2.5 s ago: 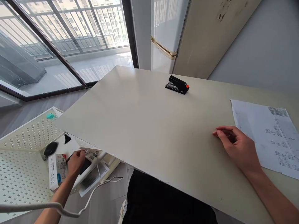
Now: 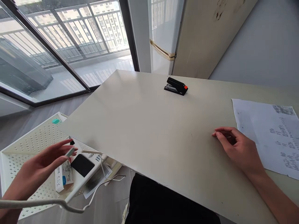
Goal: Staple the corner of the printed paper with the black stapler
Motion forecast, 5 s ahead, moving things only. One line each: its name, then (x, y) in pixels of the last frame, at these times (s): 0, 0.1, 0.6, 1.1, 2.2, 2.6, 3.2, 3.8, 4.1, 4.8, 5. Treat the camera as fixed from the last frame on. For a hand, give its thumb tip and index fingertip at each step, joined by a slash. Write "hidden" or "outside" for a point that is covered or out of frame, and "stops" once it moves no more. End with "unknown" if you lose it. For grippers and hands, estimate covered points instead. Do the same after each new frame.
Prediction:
black stapler: (176, 86) (176, 86) (176, 86) (176, 86) (176, 86) (176, 86) (176, 86) (176, 86) (176, 86) (174, 82) (174, 78)
printed paper: (268, 135) (268, 135) (268, 135) (268, 135) (268, 131) (221, 131) (195, 133) (167, 119) stops
strip of staples: hidden (88, 143) (181, 112) (183, 99) (169, 89) stops
right hand: (217, 134)/(215, 133) (216, 134)/(215, 133) (215, 129)/(213, 130) (211, 125)/(207, 126) (242, 115)/(240, 117) (221, 117)/(214, 119) (206, 126)/(202, 127) (216, 120)/(211, 124) (214, 120)/(208, 124) stops

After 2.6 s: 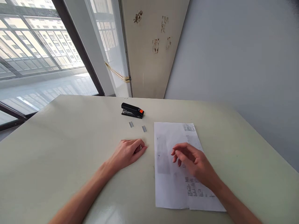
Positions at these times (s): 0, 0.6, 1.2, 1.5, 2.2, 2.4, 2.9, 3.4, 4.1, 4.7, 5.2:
black stapler: (133, 111) (133, 111) (133, 111) (133, 111) (133, 111) (132, 108) (177, 144) (181, 149) (180, 148) (182, 148) (182, 147)
printed paper: (182, 163) (159, 176) (123, 169) stops
left hand: (145, 147)/(141, 150) (147, 149)/(146, 143) (124, 138)/(121, 131) (115, 123)/(113, 122) (132, 110)/(131, 106) (132, 108)/(130, 105) (178, 146)/(174, 140) (170, 156)/(167, 140) (170, 154)/(167, 148) (157, 149)/(155, 147) (135, 119)/(129, 116)
right hand: (178, 151)/(173, 152) (168, 162)/(165, 163) (175, 153)/(172, 155) (173, 153)/(171, 156) (173, 153)/(170, 156) (173, 153)/(170, 156) (200, 135)/(195, 135) (196, 137)/(189, 137) (191, 140)/(185, 140) (183, 149)/(181, 146) (183, 148)/(182, 145)

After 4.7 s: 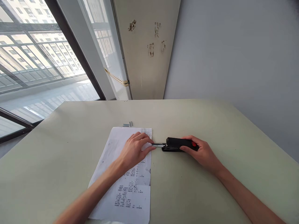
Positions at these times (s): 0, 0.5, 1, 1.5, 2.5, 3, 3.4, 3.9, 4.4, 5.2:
black stapler: (180, 145) (180, 145) (180, 144) (180, 144) (180, 143) (180, 143) (180, 143) (181, 146) (184, 151) (184, 150)
strip of staples: (131, 124) (136, 123) (141, 122) (146, 122) (155, 133) (158, 142) (158, 142) (159, 147) (169, 155) hidden
left hand: (156, 148)/(154, 146) (134, 121)/(128, 118) (133, 121)/(129, 123) (147, 122)/(145, 125) (157, 134)/(156, 133) (159, 143)/(160, 142) (159, 144)/(160, 143) (156, 150)/(155, 148) (169, 163)/(165, 156) (177, 158)/(170, 151)
right hand: (180, 146)/(180, 143) (181, 145)/(180, 142) (181, 145)/(179, 142) (181, 144)/(179, 142) (181, 144)/(178, 142) (181, 144)/(178, 141) (181, 144)/(178, 141) (180, 146)/(179, 143) (183, 154)/(183, 149) (183, 153)/(183, 147)

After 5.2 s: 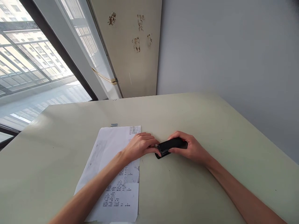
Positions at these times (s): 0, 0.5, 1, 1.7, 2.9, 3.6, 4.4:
black stapler: (171, 146) (169, 146) (168, 146) (170, 146) (169, 144) (162, 145) (162, 145)
printed paper: (113, 169) (113, 169) (117, 183) (124, 185) (142, 186) (146, 192) (149, 192)
left hand: (163, 155)/(158, 148) (130, 130)/(129, 128) (134, 143)/(127, 140) (139, 145)/(134, 147) (139, 154)/(140, 143) (147, 162)/(148, 148) (147, 162)/(148, 148)
right hand: (169, 149)/(170, 144) (166, 150)/(169, 144) (166, 149)/(168, 145) (167, 149)/(168, 144) (169, 141)/(166, 137) (155, 133)/(153, 133) (156, 133)/(154, 134)

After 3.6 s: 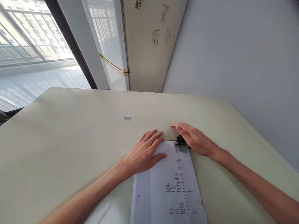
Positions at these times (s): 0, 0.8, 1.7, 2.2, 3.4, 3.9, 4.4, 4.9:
black stapler: (183, 141) (181, 140) (179, 141) (176, 142) (187, 137) (185, 134) stops
printed paper: (165, 185) (167, 186) (167, 187) (167, 187) (139, 168) (135, 166) stops
left hand: (166, 156)/(166, 142) (166, 156)/(166, 142) (166, 155)/(166, 143) (166, 155)/(167, 143) (140, 132)/(140, 125) (122, 118)/(120, 113) (125, 120)/(125, 117) (127, 121)/(122, 124)
right hand: (178, 127)/(170, 128) (177, 128)/(170, 129) (175, 129)/(169, 130) (173, 131)/(168, 127) (189, 136)/(185, 133) (185, 136)/(186, 133) (185, 136)/(187, 127) (194, 132)/(193, 126)

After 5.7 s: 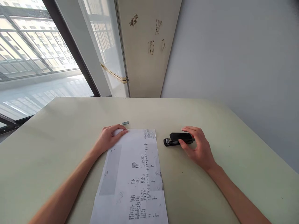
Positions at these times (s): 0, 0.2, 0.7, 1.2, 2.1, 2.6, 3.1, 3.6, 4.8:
printed paper: (131, 174) (132, 174) (134, 173) (191, 169) (224, 149) stops
left hand: (127, 131)/(126, 133) (128, 132)/(127, 133) (125, 128)/(124, 132) (124, 124)/(131, 128) (134, 127)/(136, 132) (136, 129)/(136, 134) (136, 128)/(136, 134) (136, 128)/(136, 134) (139, 124)/(140, 129)
right hand: (182, 140)/(183, 131) (178, 142)/(179, 132) (176, 147)/(176, 137) (205, 144)/(203, 147) (219, 139)/(220, 130) (195, 144)/(192, 132) (194, 143)/(191, 132) (194, 144)/(191, 131) (181, 138)/(181, 134)

